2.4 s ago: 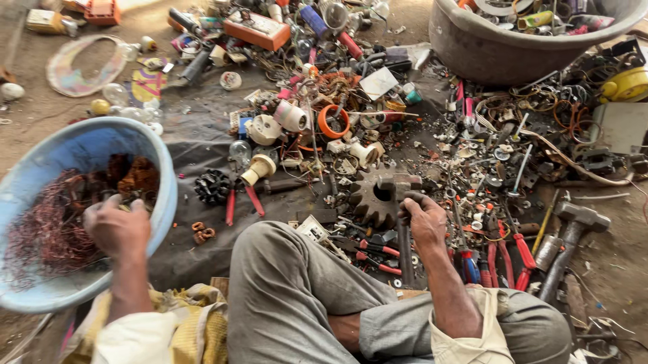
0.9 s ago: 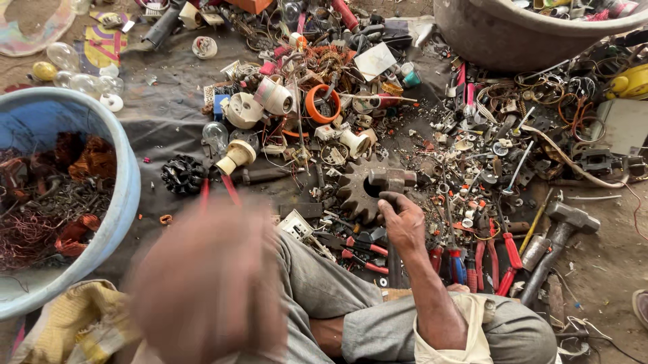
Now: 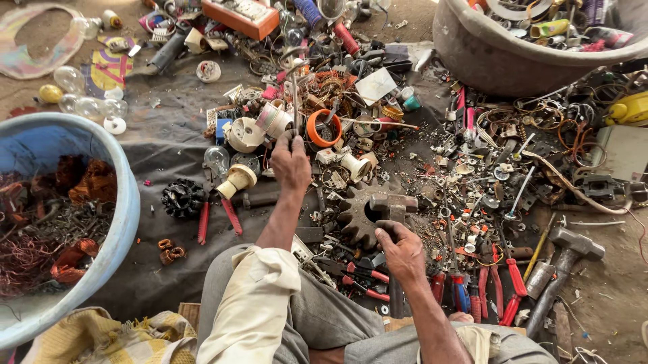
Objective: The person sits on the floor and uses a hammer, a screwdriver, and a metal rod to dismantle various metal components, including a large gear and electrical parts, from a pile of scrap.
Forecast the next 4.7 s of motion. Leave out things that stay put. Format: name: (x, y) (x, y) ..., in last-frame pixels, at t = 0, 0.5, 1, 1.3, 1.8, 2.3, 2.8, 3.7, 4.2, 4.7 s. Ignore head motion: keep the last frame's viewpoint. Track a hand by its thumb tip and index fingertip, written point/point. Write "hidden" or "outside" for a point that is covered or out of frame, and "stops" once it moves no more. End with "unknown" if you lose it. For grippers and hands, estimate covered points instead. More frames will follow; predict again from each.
metal heating rod with coiled end: (295, 99) (376, 215) (374, 214) (376, 218) (376, 216) (372, 218) (371, 220) (367, 214) (374, 228) (375, 228)
left hand: (297, 137)/(300, 134) (335, 234)/(334, 228) (333, 232)/(332, 226) (337, 240)/(334, 232) (330, 239)/(330, 230) (321, 238)/(326, 231) (321, 228)/(322, 226) (346, 228)/(324, 231) (347, 228)/(343, 223) (381, 264)/(378, 260)
right hand: (378, 230)/(377, 223) (414, 222)/(406, 212) (404, 222)/(396, 210) (406, 220)/(397, 211) (398, 220)/(394, 211) (386, 229)/(389, 209) (410, 222)/(387, 212) (410, 217)/(396, 202) (414, 218)/(399, 203) (418, 222)/(403, 199)

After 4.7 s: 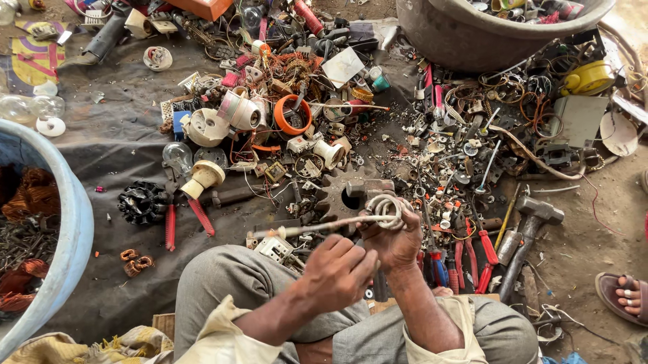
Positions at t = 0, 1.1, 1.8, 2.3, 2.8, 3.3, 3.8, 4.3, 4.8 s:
metal heating rod with coiled end: (359, 219) (358, 236) (365, 221) (355, 248) (344, 259) (346, 273) (350, 269) (341, 277) (347, 244)
left hand: (370, 257)/(366, 252) (359, 225)/(362, 227) (334, 224)/(321, 216) (338, 253)/(320, 252) (287, 246)/(276, 259) (293, 273)/(271, 274) (292, 281)/(278, 287) (297, 274)/(266, 272) (297, 254)/(279, 246)
right hand: (403, 209)/(386, 188) (399, 211)/(376, 195) (407, 216)/(399, 198) (366, 265)/(376, 227) (371, 266)/(376, 249) (376, 267)/(373, 260) (389, 244)/(382, 233) (371, 264)/(358, 274) (397, 218)/(371, 230)

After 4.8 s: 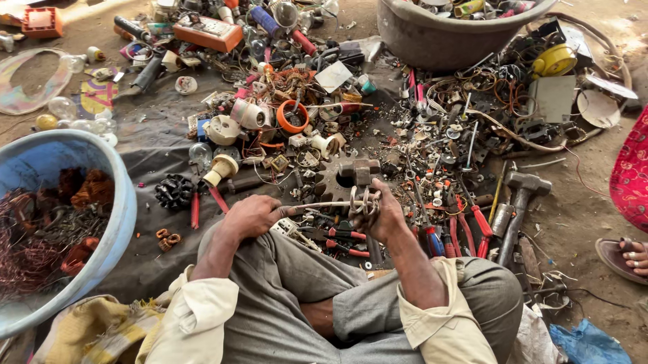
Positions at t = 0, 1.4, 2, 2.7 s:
metal heating rod with coiled end: (336, 204) (390, 135) (611, 58) hidden
left hand: (293, 212)/(281, 212) (338, 195)/(338, 186) (336, 188)/(335, 188) (334, 186)/(329, 183)
right hand: (376, 178)/(356, 192) (361, 185)/(356, 187) (629, 60)/(631, 52) (374, 207)/(382, 192)

